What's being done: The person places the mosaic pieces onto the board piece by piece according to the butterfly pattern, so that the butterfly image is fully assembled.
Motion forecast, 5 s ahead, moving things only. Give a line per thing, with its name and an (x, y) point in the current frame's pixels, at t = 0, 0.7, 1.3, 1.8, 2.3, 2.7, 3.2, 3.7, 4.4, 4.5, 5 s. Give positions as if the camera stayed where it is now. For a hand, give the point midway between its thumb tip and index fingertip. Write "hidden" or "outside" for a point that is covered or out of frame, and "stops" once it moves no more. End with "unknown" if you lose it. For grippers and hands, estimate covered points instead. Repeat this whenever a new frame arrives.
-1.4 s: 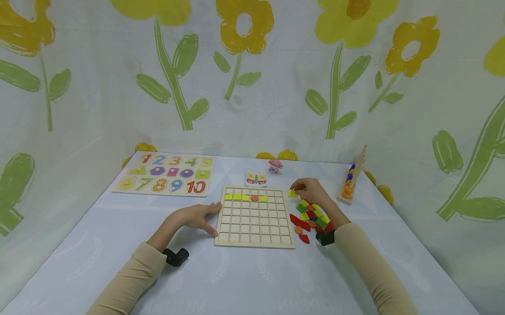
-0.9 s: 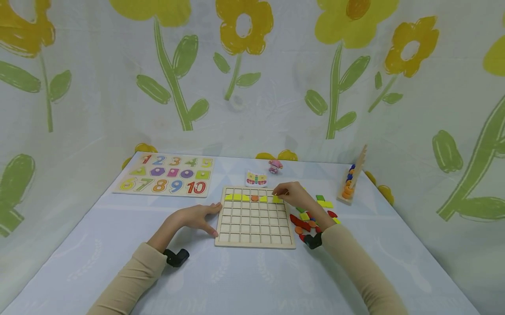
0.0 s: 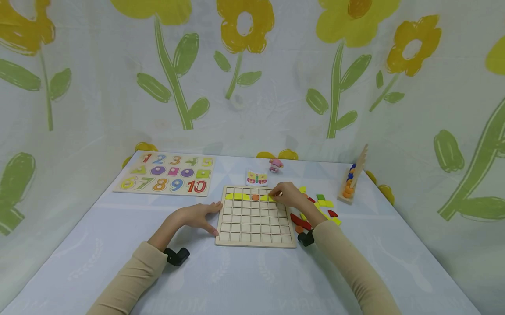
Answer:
yellow rounded tile: hidden hidden (316, 206) (316, 206) (316, 205) (315, 205) (299, 199) (286, 200) (280, 199) stops
right hand: (270, 197) (283, 195) (304, 200) (314, 205) (314, 207) (314, 205) (298, 198) (284, 197) (277, 197) (277, 197) (283, 197)

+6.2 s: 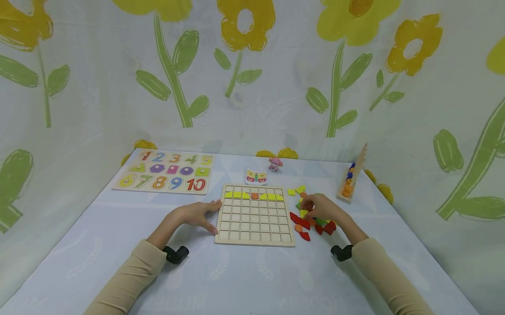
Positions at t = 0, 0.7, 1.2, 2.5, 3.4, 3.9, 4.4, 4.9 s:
yellow square tile: (303, 213) (290, 205) (256, 202) (228, 201) stops
right hand: (301, 215) (289, 204) (255, 200) (228, 202) (267, 209) (293, 227) (297, 230) (291, 223)

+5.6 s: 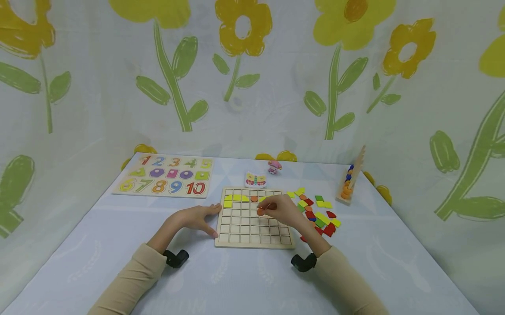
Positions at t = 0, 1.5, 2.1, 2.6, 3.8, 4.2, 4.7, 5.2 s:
orange round tile: (260, 212) (237, 205) stops
yellow square tile: (291, 194) (291, 194) (291, 194) hidden (290, 194) (290, 197) (287, 193) (268, 197)
right hand: (258, 211) (234, 204) (238, 204) (260, 201) (288, 197) (289, 199) (285, 192) (267, 195)

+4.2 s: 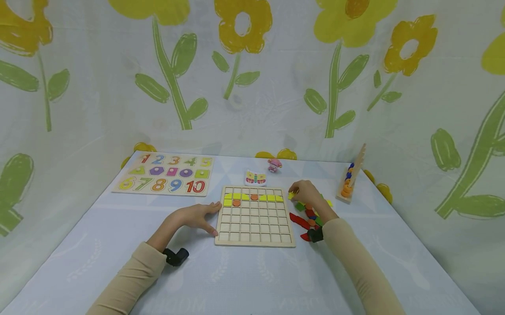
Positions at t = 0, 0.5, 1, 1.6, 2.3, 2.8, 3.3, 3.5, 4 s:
yellow square tile: (290, 195) (287, 191) (268, 195) (248, 202) stops
right hand: (289, 197) (285, 190) (267, 193) (246, 200) (244, 203) (249, 202) (270, 204) (281, 206) (296, 208)

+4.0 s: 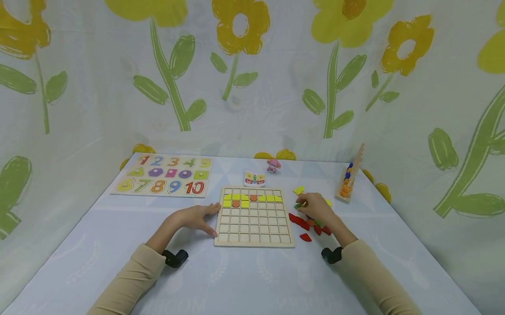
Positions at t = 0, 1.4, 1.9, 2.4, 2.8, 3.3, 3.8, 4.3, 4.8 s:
green square tile: (298, 207) (298, 208) (288, 204) (264, 204) (255, 205) stops
right hand: (295, 208) (295, 211) (286, 204) (262, 203) (254, 201) (252, 202) (254, 204) (278, 203) (299, 203)

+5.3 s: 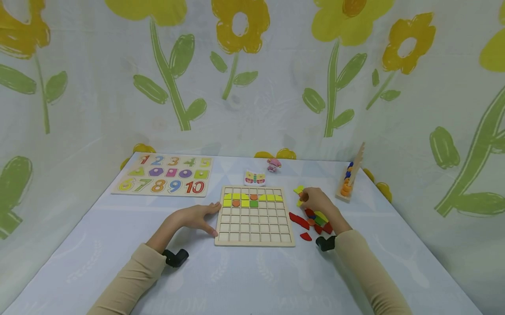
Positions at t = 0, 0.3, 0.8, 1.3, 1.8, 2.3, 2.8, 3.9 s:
yellow square tile: (300, 203) (300, 202) (292, 199) (270, 203) (263, 204) stops
right hand: (299, 205) (298, 204) (291, 197) (269, 201) (261, 202) (263, 204) (290, 205) (310, 224)

